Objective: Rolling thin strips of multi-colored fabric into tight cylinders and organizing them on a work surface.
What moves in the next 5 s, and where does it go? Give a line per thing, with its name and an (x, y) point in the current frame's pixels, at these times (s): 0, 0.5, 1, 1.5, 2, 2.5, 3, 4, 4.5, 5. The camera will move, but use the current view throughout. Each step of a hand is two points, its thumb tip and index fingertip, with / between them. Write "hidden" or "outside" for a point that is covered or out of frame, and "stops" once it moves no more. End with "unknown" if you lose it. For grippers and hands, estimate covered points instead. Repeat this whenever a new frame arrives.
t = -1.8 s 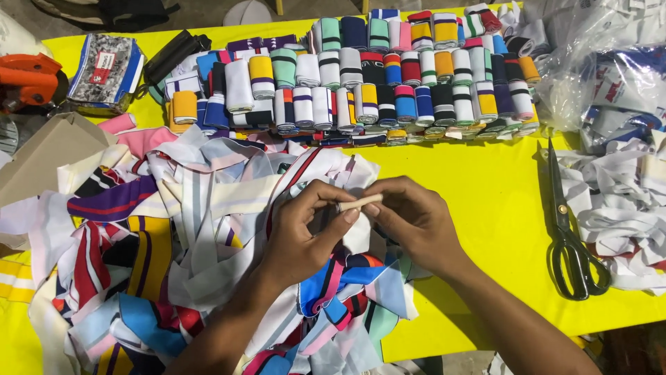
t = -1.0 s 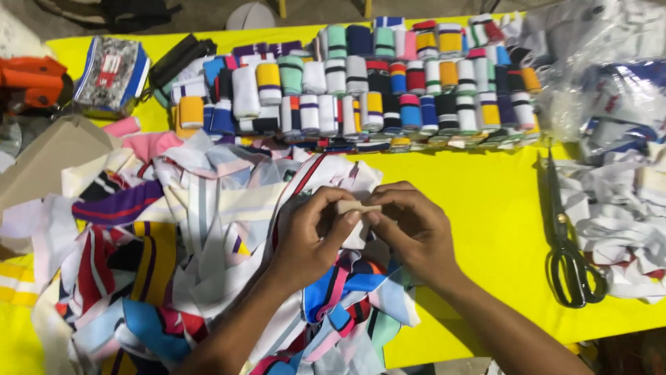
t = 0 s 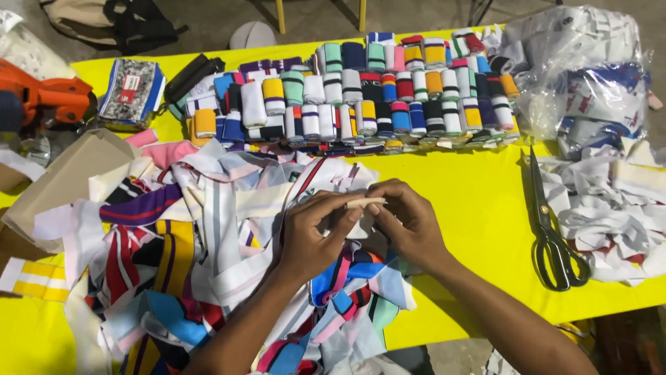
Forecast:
cream fabric strip: (365, 203) (363, 205) (364, 206) (359, 207) (359, 203) (357, 204) (359, 205) (364, 202) (359, 205) (415, 157)
left hand: (361, 206)/(366, 200) (358, 208)/(360, 205) (356, 207)/(358, 201) (353, 210)/(355, 195) (353, 205)/(358, 202) (354, 208)/(359, 202) (355, 209)/(356, 203) (361, 210)/(358, 201) (358, 209)/(363, 199) (383, 255)/(342, 256)
right hand: (373, 210)/(369, 194) (373, 210)/(368, 196) (375, 213)/(367, 199) (374, 219)/(364, 205) (366, 213)/(362, 197) (369, 211)/(363, 195) (372, 213)/(365, 198) (378, 208)/(370, 188) (374, 213)/(366, 191) (438, 162)/(445, 145)

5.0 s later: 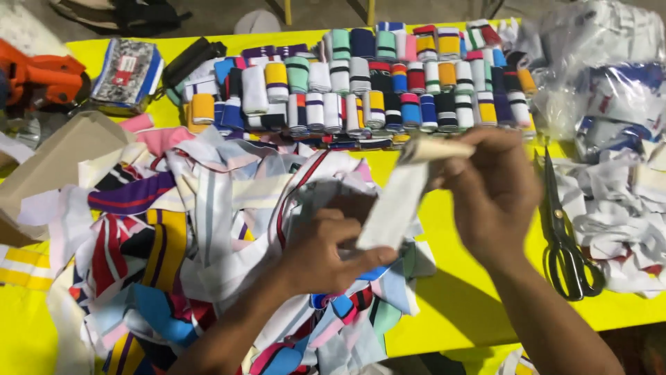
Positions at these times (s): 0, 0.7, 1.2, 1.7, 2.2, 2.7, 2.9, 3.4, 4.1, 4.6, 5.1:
cream fabric strip: (429, 154) (371, 187) (374, 186) (373, 192) (370, 194) stops
left hand: (389, 260)/(344, 259) (366, 196)/(359, 161) (372, 193)/(370, 180) (366, 193)/(368, 187) (369, 199)/(368, 186) (365, 192)/(370, 187) (365, 196)/(373, 193) (364, 194)/(364, 189) (363, 196)/(362, 189) (352, 193)/(361, 186) (365, 198)/(364, 183)
right hand: (454, 160)/(462, 142) (385, 192)/(378, 180) (388, 195)/(374, 179) (385, 202)/(376, 183) (380, 205)/(375, 186) (377, 204)/(372, 185) (382, 203)/(377, 188) (378, 204)/(371, 179) (379, 204)/(370, 181) stops

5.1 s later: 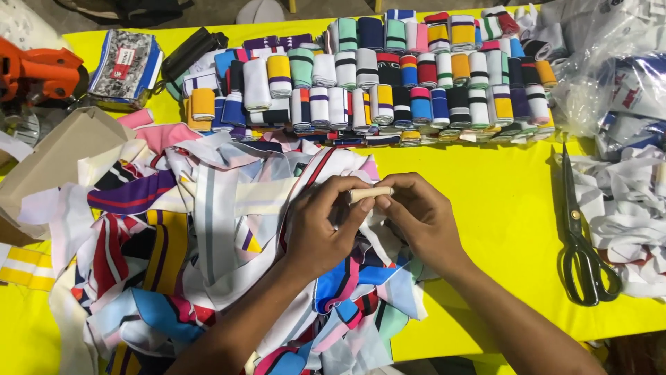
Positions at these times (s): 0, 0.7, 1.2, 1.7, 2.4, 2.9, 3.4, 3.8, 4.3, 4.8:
left hand: (369, 199)/(367, 183) (337, 189)/(368, 187) (370, 198)/(371, 187) (366, 198)/(368, 187) (367, 201)/(368, 188) (362, 196)/(364, 186) (358, 195)/(368, 188) (367, 201)/(367, 189) (381, 216)/(369, 189) (367, 199)/(369, 189)
right hand: (384, 204)/(377, 184) (390, 201)/(383, 184) (383, 203)/(377, 185) (381, 199)/(376, 183) (383, 199)/(380, 178) (380, 203)/(373, 180) (391, 197)/(381, 181) (385, 201)/(385, 171) (376, 207)/(361, 195) (382, 205)/(372, 191)

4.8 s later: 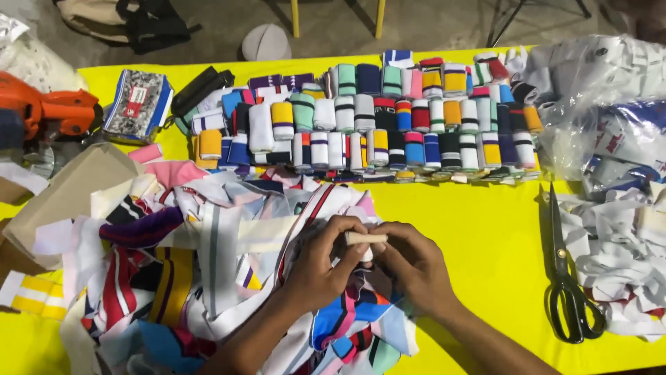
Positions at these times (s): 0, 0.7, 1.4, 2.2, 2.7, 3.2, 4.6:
cream fabric strip: (365, 240) (381, 229) (563, 163) (542, 152) (542, 157) stops
left hand: (364, 245)/(366, 234) (377, 242)/(373, 230) (404, 266)/(395, 242) (492, 193)/(525, 162) (482, 192)/(521, 170) (475, 208)/(523, 190) (360, 275)/(352, 282)
right hand: (378, 246)/(370, 232) (393, 240)/(394, 214) (577, 163)/(579, 144) (546, 152)/(545, 138) (542, 152)/(537, 143) (576, 144)/(570, 139) (462, 246)/(440, 219)

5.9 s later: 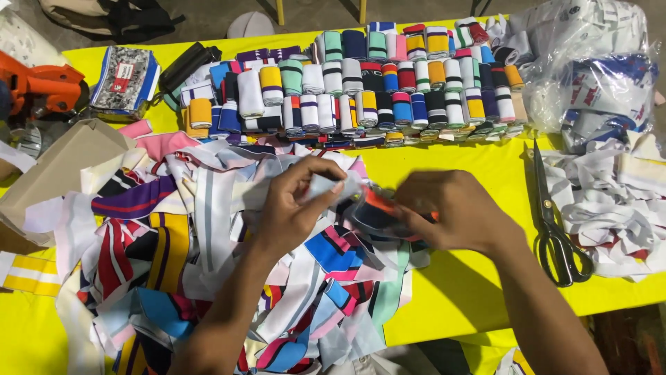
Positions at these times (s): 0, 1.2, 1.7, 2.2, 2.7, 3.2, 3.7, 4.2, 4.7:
navy and orange fabric strip: (373, 204) (365, 204) (367, 203) (360, 198) (367, 195) stops
left hand: (338, 189)/(340, 181) (355, 208)/(372, 196) (349, 194)/(361, 192) (346, 194)/(358, 186) (358, 193)/(363, 192) (359, 190)/(366, 194) (359, 191)/(365, 194) (360, 192)/(363, 189) (350, 190)/(364, 190)
right hand: (397, 212)/(399, 209) (373, 210)/(368, 189) (384, 199)/(373, 194) (377, 207)/(364, 194) (379, 204)/(375, 189) (383, 201)/(374, 191) (375, 208)/(369, 192) (381, 201)/(374, 183) (387, 201)/(381, 188)

